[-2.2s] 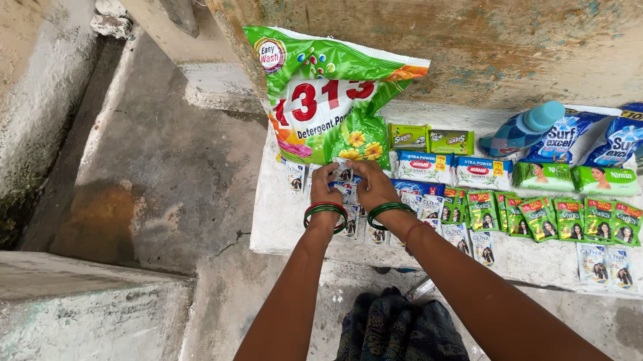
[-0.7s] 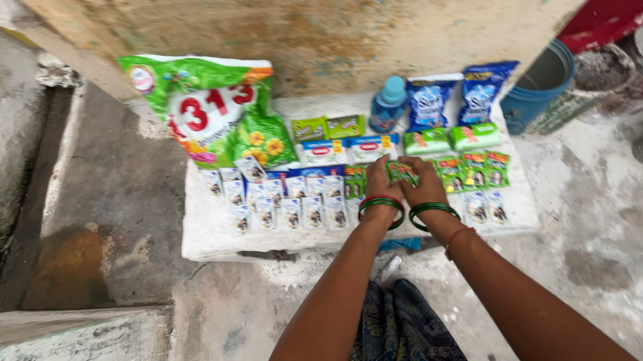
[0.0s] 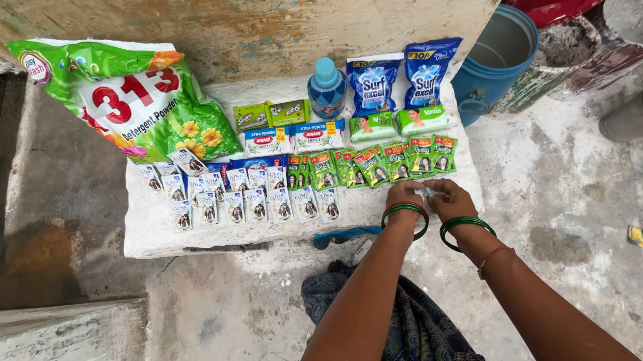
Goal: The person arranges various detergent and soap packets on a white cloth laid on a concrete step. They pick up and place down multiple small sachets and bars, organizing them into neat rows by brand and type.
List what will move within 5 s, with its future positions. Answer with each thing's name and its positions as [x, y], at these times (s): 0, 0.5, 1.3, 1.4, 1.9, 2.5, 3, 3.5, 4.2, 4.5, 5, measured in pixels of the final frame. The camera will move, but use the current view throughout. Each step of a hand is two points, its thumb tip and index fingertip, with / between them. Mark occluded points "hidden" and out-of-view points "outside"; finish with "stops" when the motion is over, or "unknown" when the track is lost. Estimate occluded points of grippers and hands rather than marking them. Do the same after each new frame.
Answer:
white Clinic Plus shampoo sachet: [424, 197] [373, 176] [179, 196] [166, 205] [152, 217] [155, 210] stops
white Clinic Plus shampoo sachet: [441, 195] [441, 195] [441, 195] [441, 195] [441, 195] [441, 195] [441, 195] [433, 193] [355, 179] [272, 188] [210, 169]
left hand: [416, 199]/[420, 186] [372, 176]/[376, 166] [189, 200]/[189, 184] [180, 213]/[178, 194] [169, 229]/[166, 205] [252, 173]/[243, 159] [383, 174]/[373, 160] [423, 197]/[419, 184] [360, 179]/[352, 162] [282, 188]/[275, 173] [220, 183]/[218, 160]
right hand: [432, 200]/[427, 185] [392, 176]/[389, 168] [218, 193]/[206, 182] [205, 202]/[190, 189] [187, 226]/[173, 206] [264, 180]/[253, 166] [384, 175]/[384, 160] [430, 198]/[424, 185] [372, 178]/[366, 172] [296, 184]/[288, 177] [242, 176]/[227, 157]

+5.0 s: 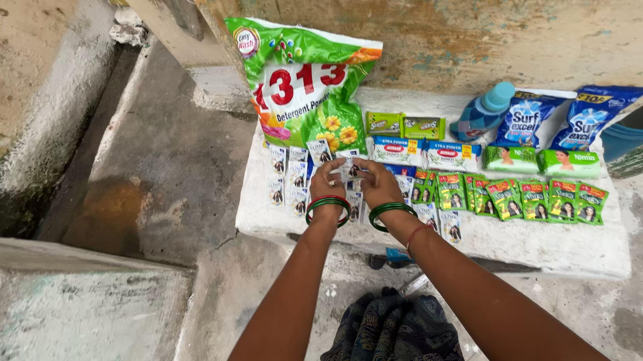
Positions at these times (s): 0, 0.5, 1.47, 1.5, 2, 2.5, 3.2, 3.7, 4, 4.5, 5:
white Clinic Plus shampoo sachet: [351, 168] [344, 151] stops
green Vatika shampoo sachet: [506, 200] [506, 200] [506, 200] [506, 200] [501, 201] [497, 203] [507, 198] [482, 238] [470, 237] [474, 234] [466, 233]
left hand: [337, 183]/[342, 161] [339, 173]/[341, 147] [358, 174]/[359, 148] [363, 175]/[363, 148] [462, 191]/[458, 167] [485, 212]/[472, 189] [489, 205]/[492, 188] [467, 234]/[463, 223] [456, 238]/[452, 224] [461, 234]/[461, 216] [513, 212]/[505, 188]
right hand: [366, 182]/[356, 160] [360, 177]/[351, 151] [380, 178]/[374, 151] [384, 179]/[379, 152] [480, 204]/[484, 178] [505, 222]/[502, 196] [511, 215]/[505, 199] [492, 238]/[487, 230] [479, 239]/[474, 230] [486, 234]/[483, 225] [533, 219]/[533, 199]

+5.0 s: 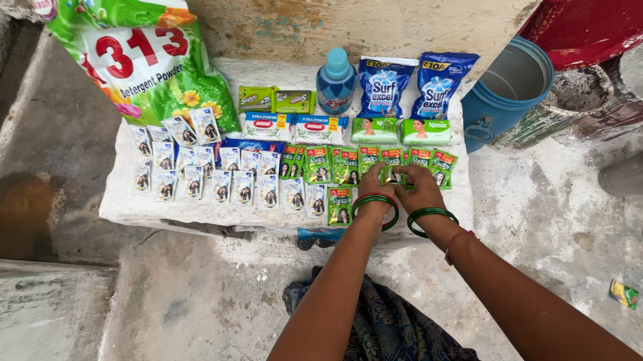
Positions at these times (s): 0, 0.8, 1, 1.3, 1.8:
green Vatika shampoo sachet: [392, 166] [392, 178] [389, 199] [381, 213] [369, 213]
left hand: [387, 184]/[381, 162] [382, 183]/[378, 170] [375, 198]/[376, 185] [367, 213]/[364, 199] [364, 215]/[363, 195]
right hand: [395, 188]/[396, 169] [398, 181]/[396, 169] [398, 201]/[396, 192] [389, 215]/[386, 206] [382, 212]/[372, 202]

